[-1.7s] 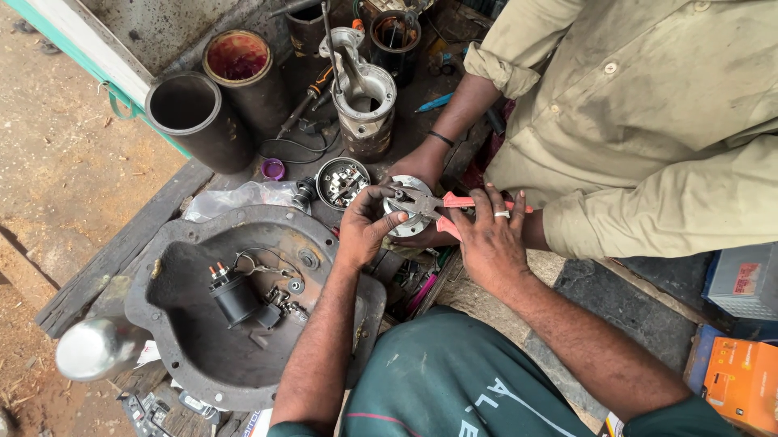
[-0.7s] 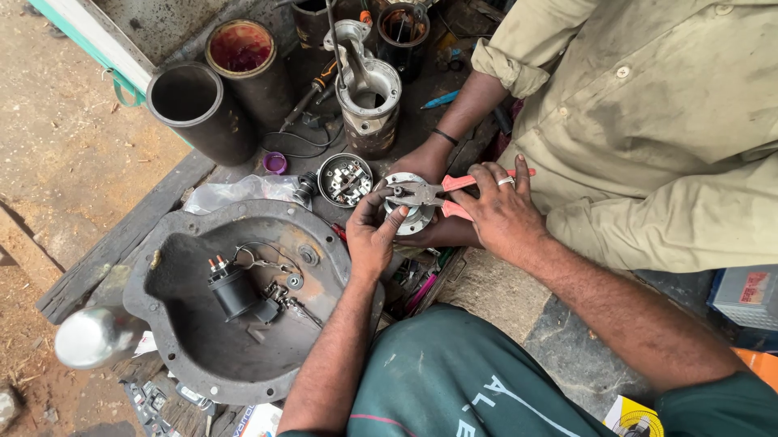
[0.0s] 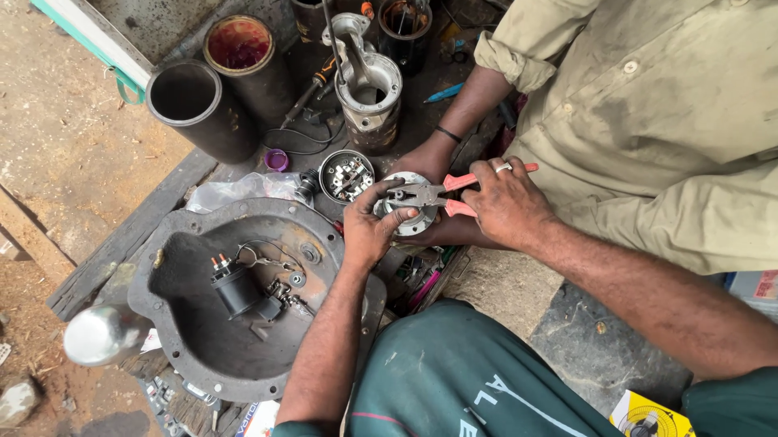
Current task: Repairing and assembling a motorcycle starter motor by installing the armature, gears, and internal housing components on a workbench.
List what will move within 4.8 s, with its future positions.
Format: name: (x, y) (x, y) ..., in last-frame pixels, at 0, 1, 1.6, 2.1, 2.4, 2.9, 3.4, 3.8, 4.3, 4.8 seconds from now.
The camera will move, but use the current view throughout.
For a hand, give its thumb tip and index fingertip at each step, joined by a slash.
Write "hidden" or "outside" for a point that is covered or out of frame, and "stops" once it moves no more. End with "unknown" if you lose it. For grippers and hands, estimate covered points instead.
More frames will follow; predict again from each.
red-handled pliers: (447, 194) (477, 191) (445, 185) (454, 184) (453, 183) (445, 186) (445, 184) (444, 183) (443, 185) (445, 190)
left hand: (416, 212)/(401, 185) (462, 196)/(470, 162) (446, 213)/(434, 177) (393, 187)/(381, 176) (392, 185)/(387, 170) (403, 193)/(386, 173) (404, 192)/(386, 173) (403, 193)/(388, 175) stops
right hand: (469, 210)/(473, 200) (486, 217)/(503, 162) (490, 224)/(497, 182) (506, 228)/(501, 174) (508, 222)/(505, 170) (496, 231)/(502, 173) (499, 229)/(499, 172) (503, 217)/(499, 168) (502, 219)/(498, 168) (502, 221)/(497, 178)

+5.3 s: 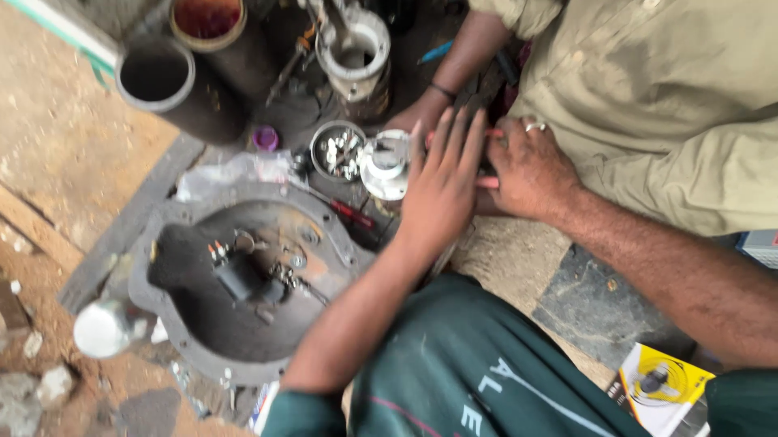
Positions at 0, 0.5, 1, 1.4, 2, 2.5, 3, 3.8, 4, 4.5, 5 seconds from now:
red-handled pliers: (419, 155) (416, 144) (410, 139) (417, 129) (458, 110) (450, 129) (431, 137) (426, 135) (423, 137) (429, 147) (426, 141)
starter armature with drive gear: (388, 174) (388, 174) (388, 174) (388, 174) (396, 151) (397, 157) (394, 151) (396, 153) (396, 158) (394, 165) (394, 157)
left hand: (472, 170)/(464, 116) (492, 151)/(475, 105) (487, 142)/(468, 103) (464, 163)/(458, 121) (382, 138)/(373, 118) (385, 138)/(381, 121) (385, 142)/(378, 110) (406, 158)/(366, 109) (404, 162)/(367, 108) (381, 144)/(380, 120) (395, 161)/(359, 101)
right hand: (489, 180)/(494, 139) (489, 164)/(492, 97) (481, 151)/(488, 92) (475, 161)/(477, 115) (517, 145)/(517, 87) (520, 145)/(512, 99) (473, 168)/(472, 134) (469, 172)/(466, 151) (471, 161)/(468, 139) (464, 165)/(459, 143) (467, 173)/(467, 151)

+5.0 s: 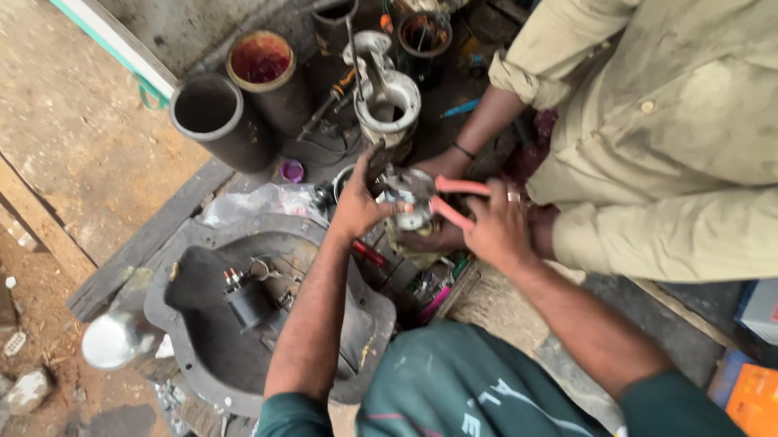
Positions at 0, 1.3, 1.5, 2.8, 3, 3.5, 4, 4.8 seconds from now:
red-handled pliers: (440, 194) (451, 196) (450, 199) (460, 188) (463, 196) (536, 218) (506, 167) (479, 146)
starter armature with drive gear: (411, 206) (417, 212) (418, 215) (424, 222) (425, 226) (419, 211) (404, 208) (444, 197)
left hand: (412, 211)/(386, 153) (414, 206)/(393, 166) (413, 216)/(396, 163) (422, 210)/(411, 195) (425, 227)/(401, 170) (415, 201)/(408, 186) (417, 210)/(389, 177) (460, 202)/(407, 151)
right hand: (475, 229)/(478, 209) (497, 225)/(489, 191) (483, 225)/(485, 205) (518, 198)/(500, 173) (522, 215)/(494, 178) (587, 251)/(545, 214) (524, 189)/(530, 183) (444, 185)/(430, 164)

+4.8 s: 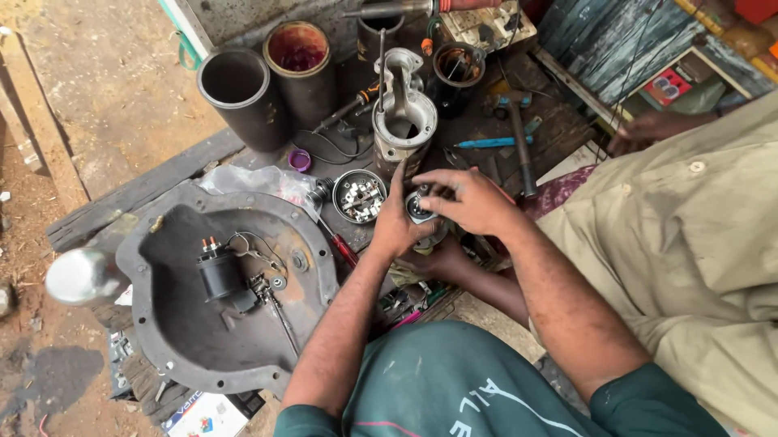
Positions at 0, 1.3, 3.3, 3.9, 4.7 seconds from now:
starter armature with drive gear: (423, 214) (434, 240) outside outside outside
olive green rag: (411, 267) (411, 267) (549, 182) hidden hidden
metal fork lever: (252, 251) (252, 251) (252, 251) (252, 251) (247, 271)
left hand: (436, 223)/(400, 160) (393, 254)/(439, 247) outside outside outside
right hand: (425, 202)/(418, 178) (441, 244)/(451, 235) (536, 132)/(548, 118) (248, 272)/(238, 262) (243, 271)/(241, 266)

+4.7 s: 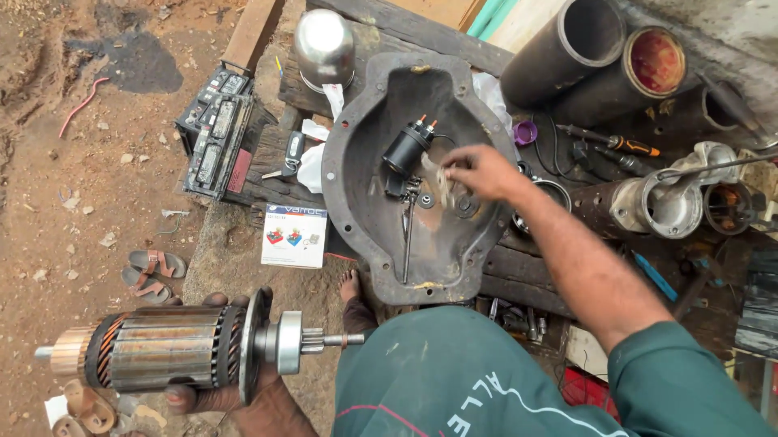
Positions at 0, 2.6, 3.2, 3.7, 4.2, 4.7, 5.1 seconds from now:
starter armature with drive gear: (194, 347) hidden hidden (384, 358) (573, 344) outside (582, 396)
metal fork lever: (440, 178) (620, 63) (730, 41) (745, 182) (675, 210) (626, 236) (641, 245)
right hand: (446, 178)/(444, 171) (675, 54)/(666, 45) outside outside outside (758, 281)/(729, 279) (747, 282)/(745, 284)

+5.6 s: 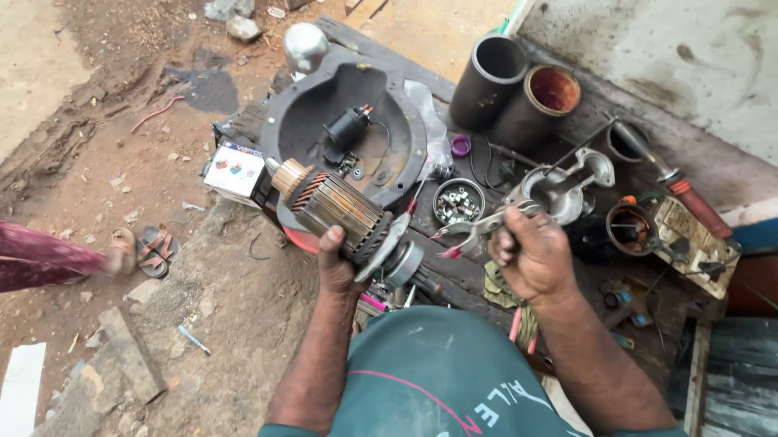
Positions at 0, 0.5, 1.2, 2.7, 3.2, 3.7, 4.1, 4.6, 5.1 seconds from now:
starter armature with drive gear: (346, 221) (326, 169) (382, 151) (354, 194) (294, 215) (255, 188) (246, 168) (259, 155) (314, 150)
metal fork lever: (484, 227) (501, 217) (453, 247) (409, 212) (345, 219) (290, 184) (285, 182) (296, 171) (346, 176)
solenoid plunger with rubber boot: (440, 172) (440, 172) (440, 172) (440, 172) (440, 172) (440, 172) (440, 168) (479, 156) (407, 155)
left hand: (337, 231)/(359, 204) (353, 201)/(330, 146) (371, 153)/(405, 138) (351, 201)/(360, 178) (258, 220)/(299, 181) (220, 189)/(268, 166) (223, 169)/(271, 146) (224, 146)/(269, 126) (282, 135)/(339, 130)
right hand: (514, 210)/(513, 217) (533, 206)/(527, 202) (486, 236)/(467, 231) (429, 210)/(428, 206) (350, 210)/(351, 198) (295, 183)/(300, 167) (431, 146)/(434, 138) (454, 143)/(464, 140) (400, 118)/(393, 108)

